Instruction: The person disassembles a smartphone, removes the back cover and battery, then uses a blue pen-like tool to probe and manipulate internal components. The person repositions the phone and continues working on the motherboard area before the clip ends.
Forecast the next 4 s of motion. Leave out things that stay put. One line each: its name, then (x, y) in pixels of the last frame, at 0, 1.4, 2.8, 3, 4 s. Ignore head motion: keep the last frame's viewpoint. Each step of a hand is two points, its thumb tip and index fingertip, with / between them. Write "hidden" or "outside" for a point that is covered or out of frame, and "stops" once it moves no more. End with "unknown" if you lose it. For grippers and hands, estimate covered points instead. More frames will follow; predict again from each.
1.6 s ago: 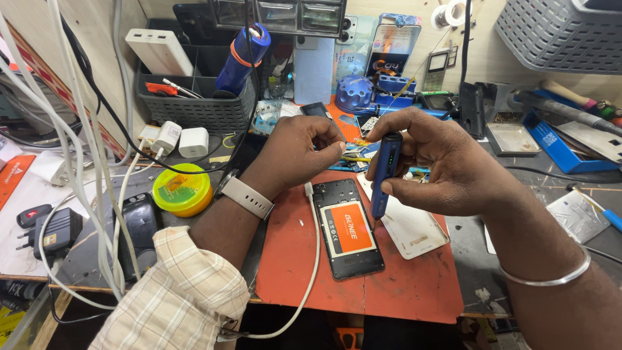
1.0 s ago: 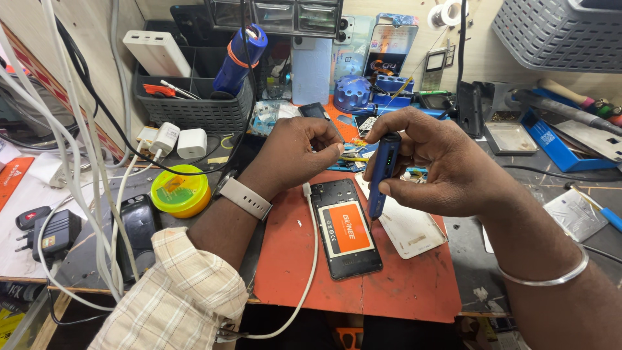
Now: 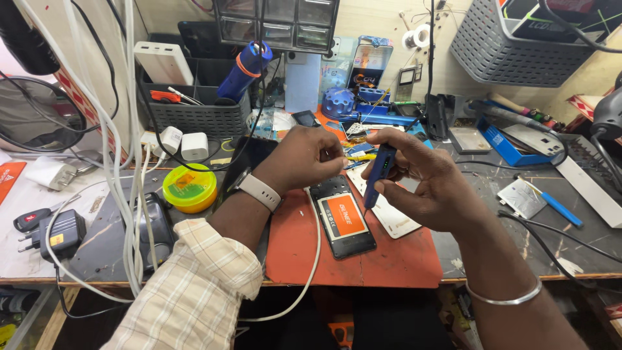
blue electric screwdriver pen: (378, 176) (390, 172) (397, 181) (396, 183) (397, 186)
right hand: (379, 187)/(372, 138) (385, 182)/(394, 131) (392, 190)/(401, 139) (393, 193)/(400, 142) (395, 198)/(399, 147)

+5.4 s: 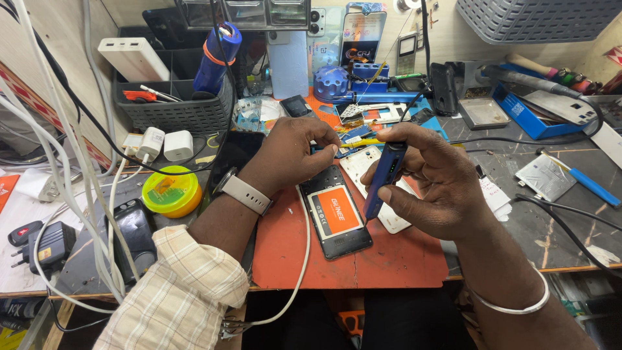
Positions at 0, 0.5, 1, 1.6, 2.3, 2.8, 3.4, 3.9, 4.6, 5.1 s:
blue electric screwdriver pen: (384, 180) (400, 153) (387, 171) (433, 122) (369, 183) (356, 193) (355, 194) (359, 192) (361, 191) (436, 124)
left hand: (333, 152)/(335, 147) (340, 172)/(346, 166) (338, 169)/(344, 159) (351, 186)/(367, 171) (335, 156)/(340, 153) (331, 152)/(337, 150) (326, 147)/(332, 144) (325, 145)/(331, 142) (326, 145)/(332, 142) (350, 194)/(370, 179)
right hand: (383, 191)/(385, 133) (399, 159)/(415, 102) (383, 179)/(390, 122) (426, 129)/(470, 90) (369, 196)/(376, 136) (356, 207)/(351, 150) (355, 208)/(349, 148) (357, 203)/(357, 145) (361, 200)/(361, 140) (431, 131)/(473, 78)

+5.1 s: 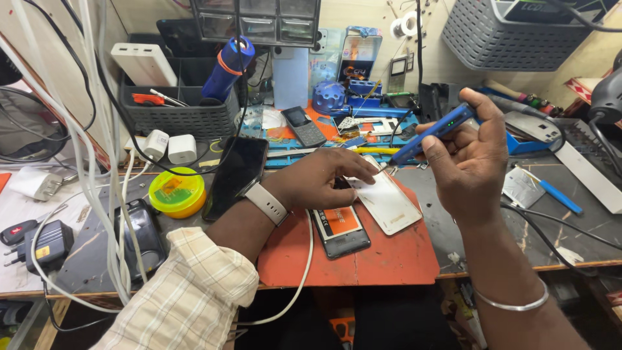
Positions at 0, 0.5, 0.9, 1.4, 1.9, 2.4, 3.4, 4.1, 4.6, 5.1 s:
blue electric screwdriver pen: (432, 134) (440, 132) (421, 203) (416, 203) (400, 212) (402, 214) (413, 208) (462, 168) (472, 159) (432, 193)
left hand: (352, 196)/(370, 183) (354, 190)/(371, 176) (343, 167)/(351, 161) (342, 167)/(350, 162) (339, 167)/(344, 162) (337, 164)/(341, 159) (341, 161)/(344, 157) (361, 196)/(371, 187) (375, 211)/(388, 201) (351, 174)/(364, 164)
right hand: (428, 141)/(465, 95) (434, 137)/(471, 98) (415, 212)/(447, 160) (410, 215)/(436, 161) (397, 223)/(412, 171) (397, 226)/(414, 169) (408, 219)/(424, 164) (452, 178)/(502, 127) (463, 167)/(520, 128) (428, 204)/(475, 155)

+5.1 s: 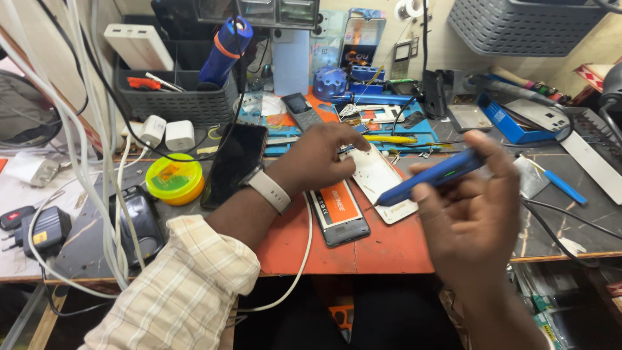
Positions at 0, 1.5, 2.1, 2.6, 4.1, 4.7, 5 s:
blue electric screwdriver pen: (430, 178) (341, 194) (344, 194) (344, 194) (458, 142) (446, 138) (459, 135)
left hand: (349, 161)/(362, 151) (329, 138)/(338, 133) (329, 139)/(338, 133) (328, 140)/(338, 134) (371, 196)/(392, 179) (361, 186)/(386, 174) (354, 172)/(374, 163)
right hand: (425, 189)/(474, 140) (341, 206)/(344, 150) (343, 207)/(349, 150) (342, 206)/(348, 149) (452, 149)/(498, 112) (438, 146)/(487, 106) (452, 141)/(507, 101)

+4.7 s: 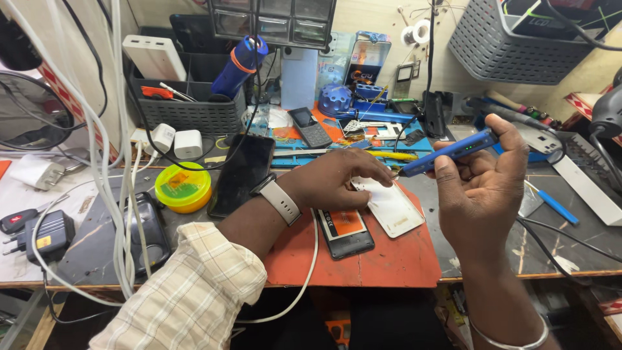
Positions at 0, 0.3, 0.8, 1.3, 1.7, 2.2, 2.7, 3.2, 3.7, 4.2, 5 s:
blue electric screwdriver pen: (449, 153) (462, 151) (352, 170) (336, 173) (336, 172) (337, 169) (336, 171) (334, 172) (337, 170) (399, 163) (374, 168)
left hand: (366, 196)/(389, 186) (359, 183)/(377, 175) (327, 126)/(332, 126) (328, 128)/(332, 127) (329, 129)/(332, 129) (329, 130)/(334, 132) (330, 133)/(333, 133) (328, 132)/(332, 134) (329, 134)/(332, 134) (337, 156)/(345, 154) (332, 148)/(339, 145)
right hand: (442, 160)/(489, 124) (456, 156)/(507, 120) (347, 181)/(371, 129) (335, 183)/(340, 135) (335, 182)/(337, 131) (335, 178)/(340, 127) (335, 181)/(337, 127) (335, 182)/(336, 129) (338, 180)/(341, 127) (394, 169)/(425, 121) (371, 180)/(399, 131)

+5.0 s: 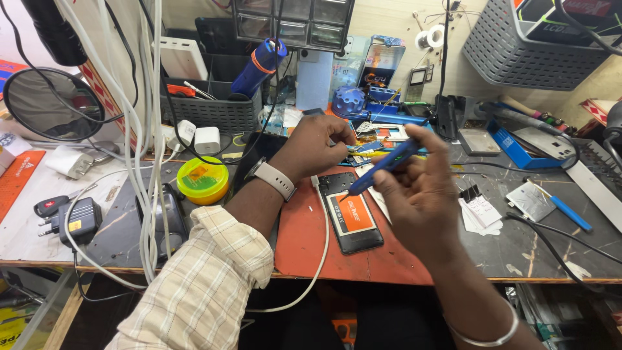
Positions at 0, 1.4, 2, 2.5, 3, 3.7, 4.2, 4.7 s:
blue electric screwdriver pen: (383, 166) (450, 148) (351, 157) (338, 153) (338, 151) (342, 151) (342, 151) (381, 138)
left hand: (342, 147)/(349, 144) (363, 152)/(373, 142) (338, 126)/(341, 118) (338, 124)/(340, 117) (337, 127)/(339, 119) (337, 130)/(339, 121) (338, 132)/(339, 122) (341, 133)/(345, 124)
right hand: (379, 177)/(408, 131) (446, 153)/(489, 115) (347, 164)/(369, 119) (337, 162)/(342, 112) (338, 161)/(342, 112) (341, 161)/(348, 111) (341, 162)/(348, 113) (381, 145)/(405, 93)

